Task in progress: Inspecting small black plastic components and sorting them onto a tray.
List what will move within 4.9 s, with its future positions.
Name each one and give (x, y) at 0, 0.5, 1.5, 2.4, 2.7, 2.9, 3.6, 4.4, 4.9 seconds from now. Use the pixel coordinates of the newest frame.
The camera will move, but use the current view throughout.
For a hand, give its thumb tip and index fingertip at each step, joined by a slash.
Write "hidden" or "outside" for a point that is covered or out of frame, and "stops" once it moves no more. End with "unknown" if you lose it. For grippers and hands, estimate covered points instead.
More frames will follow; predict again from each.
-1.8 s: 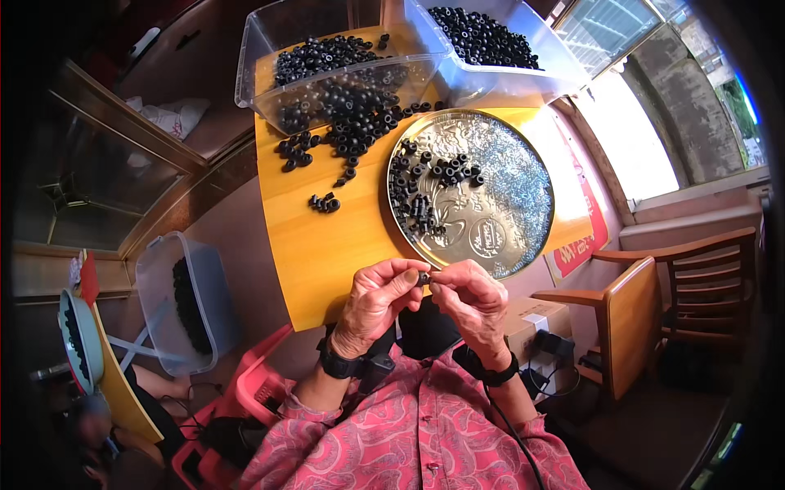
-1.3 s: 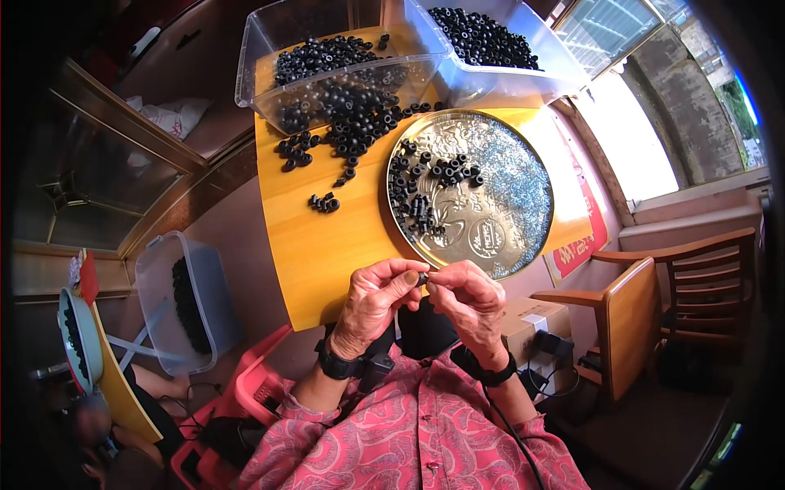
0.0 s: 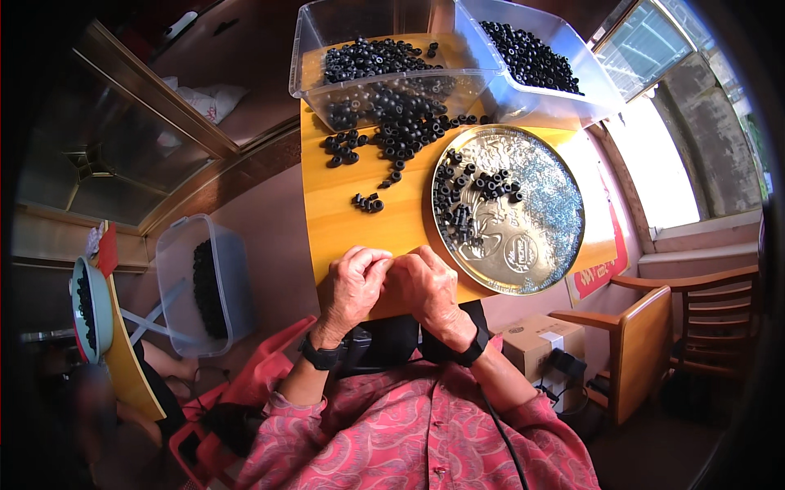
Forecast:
left hand: (386, 260)/(388, 259) (391, 265)/(391, 260) (410, 285)/(407, 258) (417, 289)/(414, 275) (423, 282)/(417, 269) (414, 276)/(406, 266) (409, 283)/(409, 278) (418, 248)/(415, 239) (412, 259)/(406, 247)
right hand: (397, 271)/(399, 266) (406, 269)/(404, 265) (385, 277)/(375, 255) (398, 288)/(385, 285) (398, 283)/(385, 285) (396, 280)/(383, 282) (397, 278)/(386, 282) (397, 257)/(385, 259) (394, 253)/(378, 249)

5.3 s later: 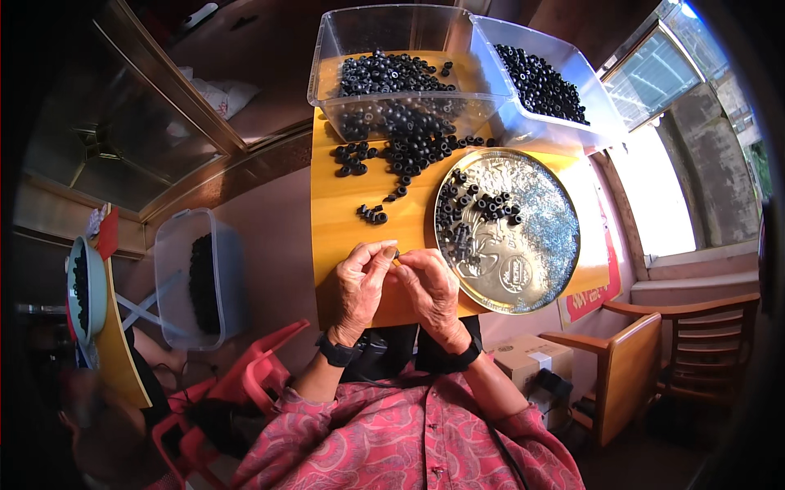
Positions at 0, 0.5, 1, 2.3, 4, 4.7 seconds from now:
small black plastic component: (397, 254) (401, 261) (402, 277) (415, 318) hidden hidden
left hand: (391, 251)/(394, 244) (394, 255)/(405, 255) (394, 274)/(401, 266) (406, 301)/(408, 323) (340, 178)/(332, 169) (411, 267)/(406, 258)
right hand: (401, 270)/(407, 257) (409, 269)/(413, 264) (409, 278)/(410, 276) (424, 322)/(421, 312) (416, 321)/(420, 316) (523, 244)/(525, 211)

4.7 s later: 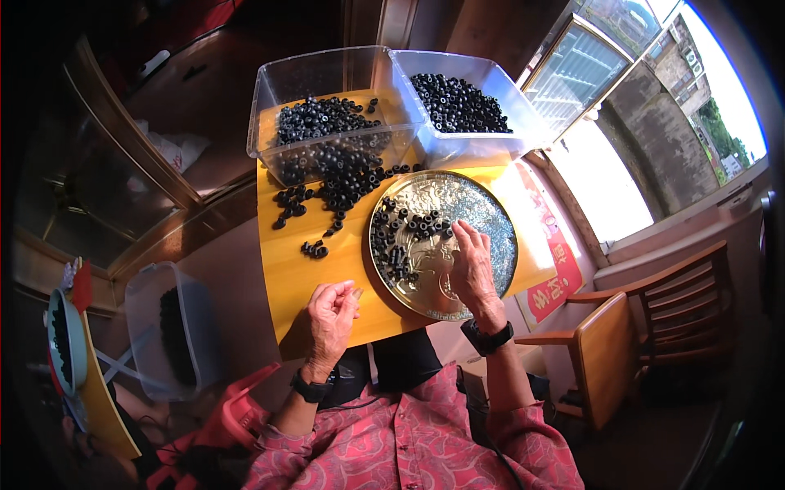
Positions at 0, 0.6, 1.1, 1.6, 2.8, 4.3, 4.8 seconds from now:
bunch of black plastic rings: (429, 227) (423, 226) (418, 228) (408, 263) stops
left hand: (357, 292)/(352, 285) (364, 293)/(361, 288) (364, 293)/(361, 290) (364, 294)/(361, 290) (363, 294)/(360, 289) (425, 338)/(425, 340) (439, 341)/(441, 341)
right hand: (461, 255)/(457, 225) (449, 255)/(445, 226) (440, 232)/(429, 213) (442, 233)/(435, 218) (470, 284)/(469, 278) (431, 349)/(438, 341) (452, 349)/(446, 351)

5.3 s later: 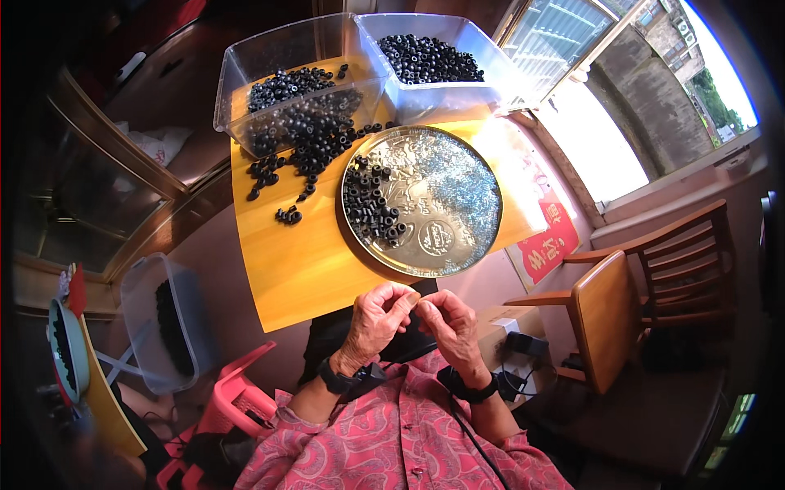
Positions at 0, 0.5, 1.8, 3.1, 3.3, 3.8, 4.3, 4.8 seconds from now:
small black plastic component: hidden hidden (391, 278) (406, 304) (406, 299) (405, 300) (381, 281) (379, 280)
left hand: (415, 296)/(414, 300) (391, 239)/(388, 232) (377, 275)/(387, 269) (399, 297)/(408, 295) (396, 291)/(408, 289) (397, 292)/(406, 288) (370, 273)/(382, 270) (369, 273)/(380, 268)
right hand: (424, 304)/(421, 306) (422, 299)/(421, 298) (415, 298)/(415, 295) (412, 307)/(414, 304) (415, 302)/(413, 302) (409, 298)/(415, 297) (401, 266)/(401, 258) (403, 250)/(404, 243)

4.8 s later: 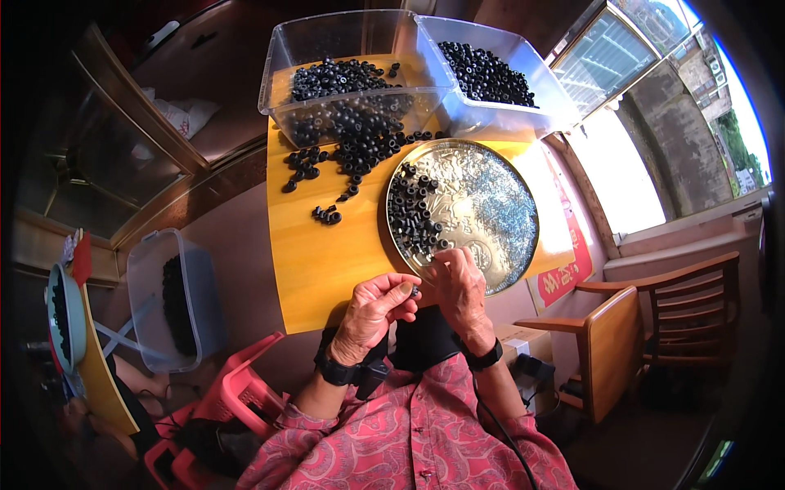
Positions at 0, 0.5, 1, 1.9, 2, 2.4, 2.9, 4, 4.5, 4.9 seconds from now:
small black plastic component: (415, 293) (427, 298) stops
left hand: (405, 285)/(416, 280) (418, 290)/(428, 283) (420, 292)/(432, 288) stops
right hand: (439, 265)/(441, 258) (440, 291)/(440, 282) (441, 300)/(444, 289) (440, 311)/(446, 300) (440, 310)/(446, 300) (439, 310)/(445, 300) (436, 311)/(442, 301) stops

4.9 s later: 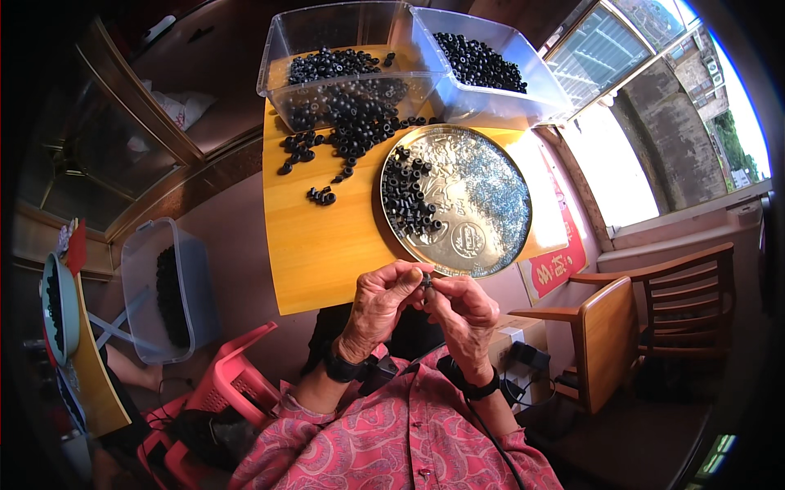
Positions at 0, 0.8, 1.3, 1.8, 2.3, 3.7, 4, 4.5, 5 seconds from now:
small black plastic component: (426, 281) (426, 282) (427, 282) (428, 281) (429, 285) (437, 297) (435, 293) (437, 291) (443, 293)
left hand: (416, 272)/(430, 267) (412, 268)/(430, 270) (414, 271)/(430, 270) (415, 272)/(430, 269) (421, 279)/(431, 272) (427, 289)/(431, 285) (426, 283)/(424, 272) (429, 284)/(419, 276) (437, 312)/(447, 270)

